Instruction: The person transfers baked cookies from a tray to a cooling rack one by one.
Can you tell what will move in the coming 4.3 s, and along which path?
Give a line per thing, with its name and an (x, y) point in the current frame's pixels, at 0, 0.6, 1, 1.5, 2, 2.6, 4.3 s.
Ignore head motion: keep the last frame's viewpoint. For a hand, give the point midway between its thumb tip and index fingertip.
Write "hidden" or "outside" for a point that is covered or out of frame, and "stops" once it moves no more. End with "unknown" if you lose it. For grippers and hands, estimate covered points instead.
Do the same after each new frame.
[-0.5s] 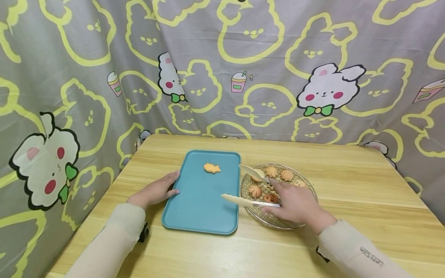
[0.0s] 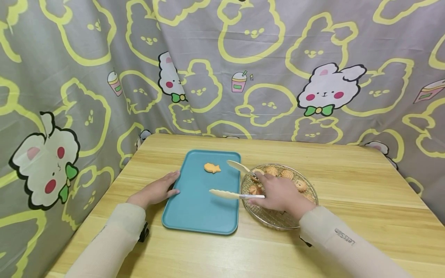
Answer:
metal tongs with cream tips: (239, 196) (229, 186) (225, 183) (224, 180) (224, 178) (227, 177) (254, 189)
orange fish-shaped cookie: (211, 168) (211, 168) (211, 168) (211, 168) (211, 168) (211, 168) (229, 179)
right hand: (252, 188) (241, 178) (236, 175) (234, 174) (232, 175) (233, 176) (263, 189)

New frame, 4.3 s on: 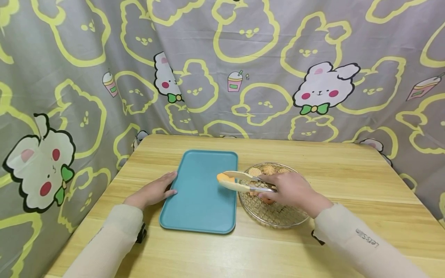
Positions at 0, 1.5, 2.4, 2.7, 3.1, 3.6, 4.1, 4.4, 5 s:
metal tongs with cream tips: (250, 188) (285, 208) (285, 207) (284, 206) (281, 199) (280, 191) (287, 183) (293, 180) (309, 181)
orange fish-shaped cookie: (225, 178) (256, 200) (258, 206) stops
right hand: (260, 188) (296, 207) (297, 204) (295, 200) (294, 192) (294, 184) (302, 179) (310, 178) (328, 180)

